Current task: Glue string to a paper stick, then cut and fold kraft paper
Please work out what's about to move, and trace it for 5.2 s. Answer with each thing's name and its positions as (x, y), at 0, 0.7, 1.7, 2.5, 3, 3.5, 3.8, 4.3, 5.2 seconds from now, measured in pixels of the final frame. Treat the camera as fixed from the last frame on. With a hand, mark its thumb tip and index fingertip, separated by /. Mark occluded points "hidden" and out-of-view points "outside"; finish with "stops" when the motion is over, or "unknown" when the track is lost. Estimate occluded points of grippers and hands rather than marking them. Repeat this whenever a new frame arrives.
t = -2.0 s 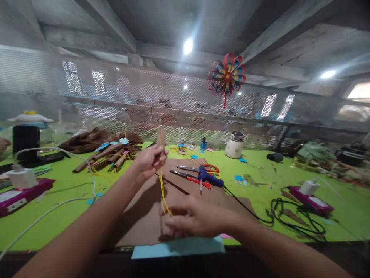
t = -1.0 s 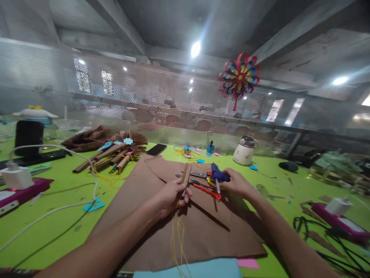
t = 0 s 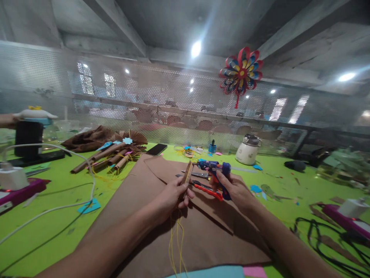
folded brown paper stick with yellow string: (186, 180) (185, 180) (185, 179) (186, 178) (185, 178) (186, 177) (187, 177) (186, 175) (187, 172)
right hand: (216, 172)/(214, 187) (217, 173)/(215, 188) (219, 170)/(218, 185) (218, 171)/(219, 188) (220, 170)/(217, 184) (220, 170)/(216, 184) (220, 170)/(216, 183) (221, 170)/(217, 183) (224, 168)/(216, 178)

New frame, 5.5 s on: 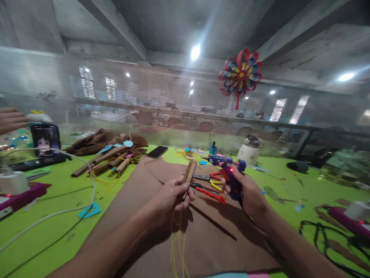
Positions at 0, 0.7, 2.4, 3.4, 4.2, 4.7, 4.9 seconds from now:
blue hot glue gun: (231, 168) (226, 172) (226, 173) (227, 172) (225, 175) (221, 180) (223, 177)
right hand: (232, 168)/(223, 177) (226, 171)/(219, 182) (225, 174)/(222, 190) (226, 173)/(224, 188) (225, 175)/(221, 188) (222, 181)/(223, 200) (224, 178)/(225, 196)

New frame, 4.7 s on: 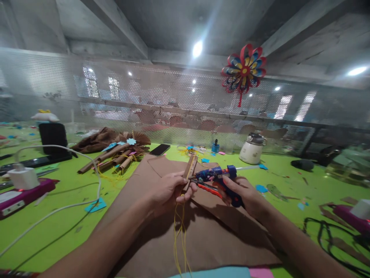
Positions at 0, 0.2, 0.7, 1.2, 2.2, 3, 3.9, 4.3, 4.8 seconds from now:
blue hot glue gun: (222, 177) (225, 174) (225, 175) (228, 172) (232, 170) (230, 172) (226, 175) (228, 172) (226, 175)
right hand: (223, 178)/(224, 196) (225, 175)/(226, 193) (226, 175)/(228, 194) (228, 172)/(227, 188) (231, 169)/(226, 181) (230, 173)/(223, 185) (227, 177)/(223, 190) (227, 172)/(223, 185) (226, 173)/(221, 186)

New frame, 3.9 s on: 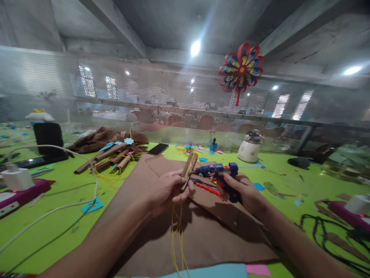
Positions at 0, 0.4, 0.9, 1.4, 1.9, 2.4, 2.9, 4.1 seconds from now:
folded brown paper stick with yellow string: (188, 170) (189, 170) (189, 169) (192, 173) (186, 169) (194, 177) (196, 182) (202, 184)
blue hot glue gun: (223, 174) (224, 170) (223, 173) (234, 164) (219, 177) (210, 194) stops
left hand: (188, 182)/(192, 182) (189, 183)/(194, 181) (189, 182)/(195, 180) (192, 186)/(198, 181) (187, 185)/(191, 182) (194, 191)/(198, 193) (194, 195)/(202, 195) (203, 188)/(202, 197)
right hand: (224, 175)/(220, 188) (225, 171)/(220, 184) (223, 172)/(218, 184) (232, 161)/(226, 173) (216, 183)/(213, 175) (208, 174)/(205, 167) unknown

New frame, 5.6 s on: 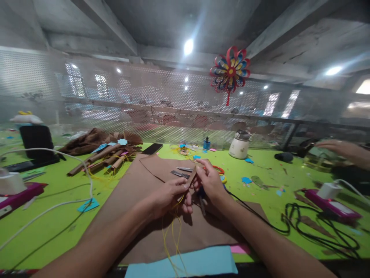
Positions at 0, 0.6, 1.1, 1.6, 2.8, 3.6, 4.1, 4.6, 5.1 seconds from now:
folded brown paper stick with yellow string: (190, 181) (186, 180) (182, 185) (187, 188) (177, 170) (178, 168) (177, 168) (176, 169) (175, 177)
left hand: (192, 185)/(193, 189) (185, 182)/(189, 188) (182, 173)/(191, 192) (185, 176)/(193, 196) (180, 170)/(180, 172) (182, 170)/(183, 171) (178, 168)/(181, 170) (177, 167)/(181, 172) (177, 173)/(182, 179)
right hand: (196, 167)/(195, 161) (201, 173)/(194, 168) (194, 183)/(186, 182) (203, 177)/(191, 178) (180, 192)/(179, 190) (185, 185)/(188, 186) (180, 193)/(182, 197) (181, 198)/(180, 203) (188, 187)/(187, 192)

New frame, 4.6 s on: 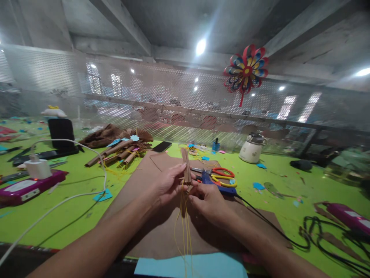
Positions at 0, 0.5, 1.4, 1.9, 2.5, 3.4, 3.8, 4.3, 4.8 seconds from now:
folded brown paper stick with yellow string: (187, 168) (184, 175) (186, 176) (186, 175) (194, 173) (192, 176) (190, 173) (194, 173) (195, 174)
left hand: (187, 166)/(191, 170) (186, 172)/(192, 178) (193, 179)/(191, 179) (193, 177)/(191, 179) (193, 174)/(200, 180) (196, 174)/(202, 181) (196, 175)/(192, 181) (200, 180)/(196, 179) (200, 182)/(198, 179)
right hand: (191, 197)/(190, 202) (198, 187)/(196, 192) (195, 189)/(194, 194) (190, 188)/(192, 193) (201, 178)/(197, 177) (201, 179)/(198, 180) (195, 185)/(196, 192) (197, 180)/(197, 187) (197, 177)/(199, 185)

